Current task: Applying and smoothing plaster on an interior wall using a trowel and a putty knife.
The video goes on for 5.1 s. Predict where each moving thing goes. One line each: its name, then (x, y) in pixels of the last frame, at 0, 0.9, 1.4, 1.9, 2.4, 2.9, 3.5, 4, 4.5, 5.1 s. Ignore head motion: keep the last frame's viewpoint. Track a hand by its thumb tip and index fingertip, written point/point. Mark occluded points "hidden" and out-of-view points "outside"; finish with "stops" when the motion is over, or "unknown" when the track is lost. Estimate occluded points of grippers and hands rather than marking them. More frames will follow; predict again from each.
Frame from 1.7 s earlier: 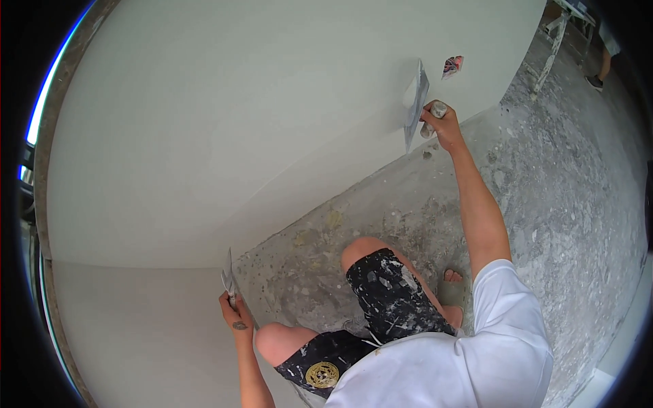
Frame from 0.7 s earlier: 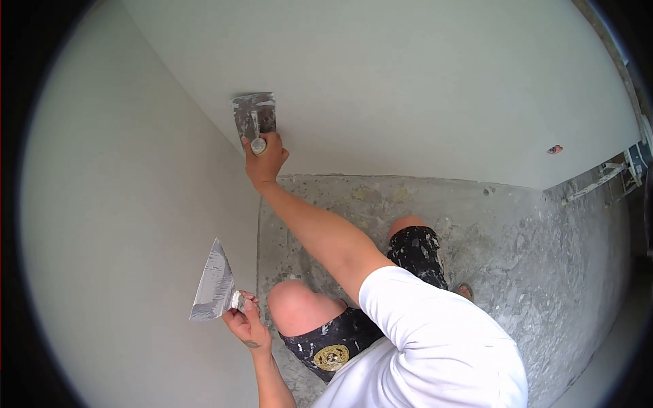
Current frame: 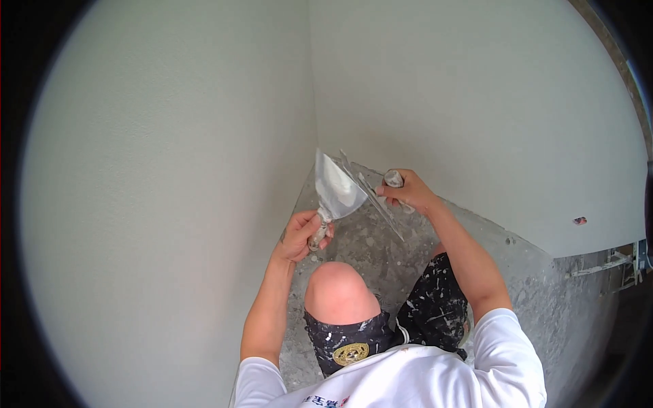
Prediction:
rectangular steel plastering trowel: (372, 195) (381, 50) (381, 94) (437, 208) (478, 181) (480, 135) (348, 104) (378, 167) (382, 122) (534, 226)
wide triangular putty knife: (335, 194) (317, 222) (320, 218) (404, 187) (371, 185) (315, 213) (284, 213) (341, 194) (272, 224) (419, 174)
left hand: (319, 219)/(330, 229) (309, 250)/(318, 254) (310, 245)/(319, 247) (380, 220)/(380, 214) (344, 200)/(347, 184) (312, 239)/(305, 231) (284, 238)/(291, 238) (323, 216)/(331, 225) (270, 245)/(279, 251) (409, 192)/(407, 199)
right hand: (383, 189)/(383, 190) (361, 77)/(377, 68) (419, 112)/(419, 86) (433, 206)/(426, 203) (477, 189)/(473, 181) (473, 146)/(474, 151) (358, 116)/(365, 122) (385, 177)/(381, 182) (364, 133)/(367, 125) (526, 243)/(531, 239)

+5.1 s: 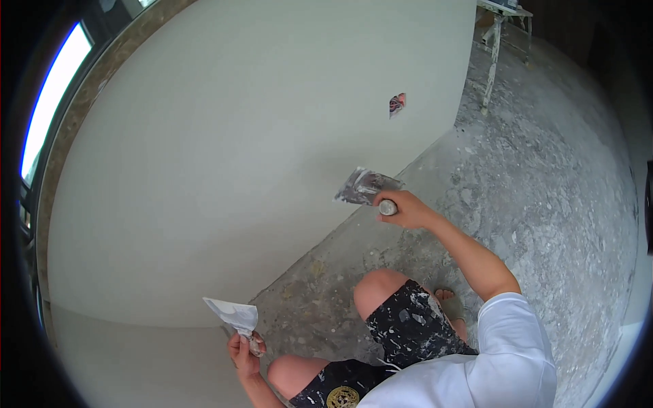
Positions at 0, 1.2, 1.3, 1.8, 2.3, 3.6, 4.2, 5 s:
rectangular steel plastering trowel: (368, 189) (549, 402) (566, 378) (617, 219) hidden (607, 139) (599, 98) outside
wide triangular putty knife: (237, 316) (619, 106) hidden hidden outside hidden outside hidden
left hand: (242, 336)/(253, 335) (628, 102)/(645, 154) unknown
right hand: (380, 211)/(382, 199) (560, 404)/(562, 403) (573, 384)/(575, 383) (625, 226)/(624, 231) (626, 194)/(629, 203) (611, 141)/(617, 151) (605, 100)/(610, 107) outside

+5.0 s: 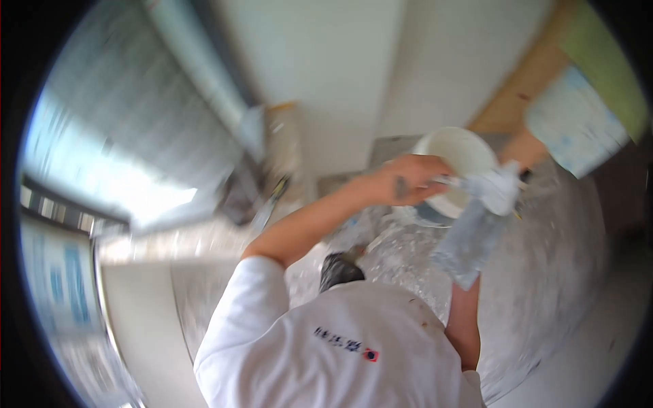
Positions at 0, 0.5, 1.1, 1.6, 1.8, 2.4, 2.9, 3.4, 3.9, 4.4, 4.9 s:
rectangular steel plastering trowel: (475, 233) (363, 289) (233, 352) (179, 329) (164, 320) (199, 287) (205, 256) (142, 252) (127, 270) (152, 288) (131, 264)
wide triangular putty knife: (490, 189) (333, 302) (221, 358) (216, 379) (195, 375) (171, 303) (167, 289) (156, 291) (139, 305) (150, 297) (141, 313)
left hand: (440, 190)/(445, 179) (302, 312)/(303, 308) (216, 371)/(223, 373) (220, 396)/(220, 401) (204, 397)/(202, 400) (171, 316)/(170, 316) (169, 301)/(168, 302) (161, 303)/(160, 304) (142, 312)/(146, 312) (149, 306)/(153, 308) (143, 322)/(147, 323)
right hand: (478, 232)/(468, 226) (360, 287)/(350, 295) (227, 349)/(223, 352) (173, 325)/(170, 329) (161, 315)/(157, 319) (200, 282)/(198, 277) (205, 262)/(208, 257) (143, 260)/(148, 257) (131, 273)/(133, 272) (153, 292)/(153, 288) (130, 271)/(133, 273)

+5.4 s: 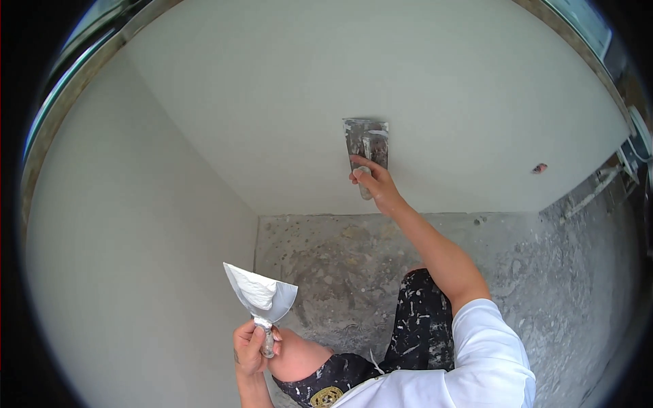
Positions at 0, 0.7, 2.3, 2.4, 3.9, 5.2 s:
rectangular steel plastering trowel: (366, 148) (517, 172) (356, 200) (370, 205) hidden hidden
wide triangular putty knife: (261, 297) (344, 242) (278, 277) (292, 270) hidden hidden
left hand: (256, 329)/(271, 330) (335, 266)/(345, 268) (268, 312)/(278, 314) (280, 302)/(291, 305) unknown
right hand: (354, 172)/(351, 160) (507, 193)/(509, 187) (339, 198)/(325, 173) (366, 202)/(346, 176) unknown

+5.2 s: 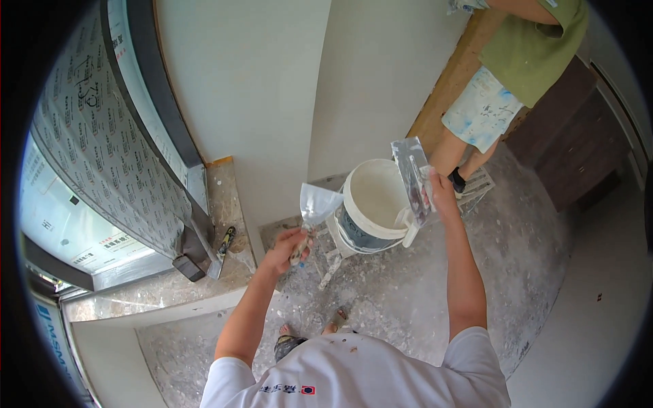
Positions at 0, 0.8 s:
rectangular steel plastering trowel: (414, 178) (388, 212)
wide triangular putty knife: (317, 207) (336, 214)
left hand: (307, 231)/(316, 234) (324, 240)/(325, 251)
right hand: (432, 170)/(421, 180) (380, 235)/(391, 227)

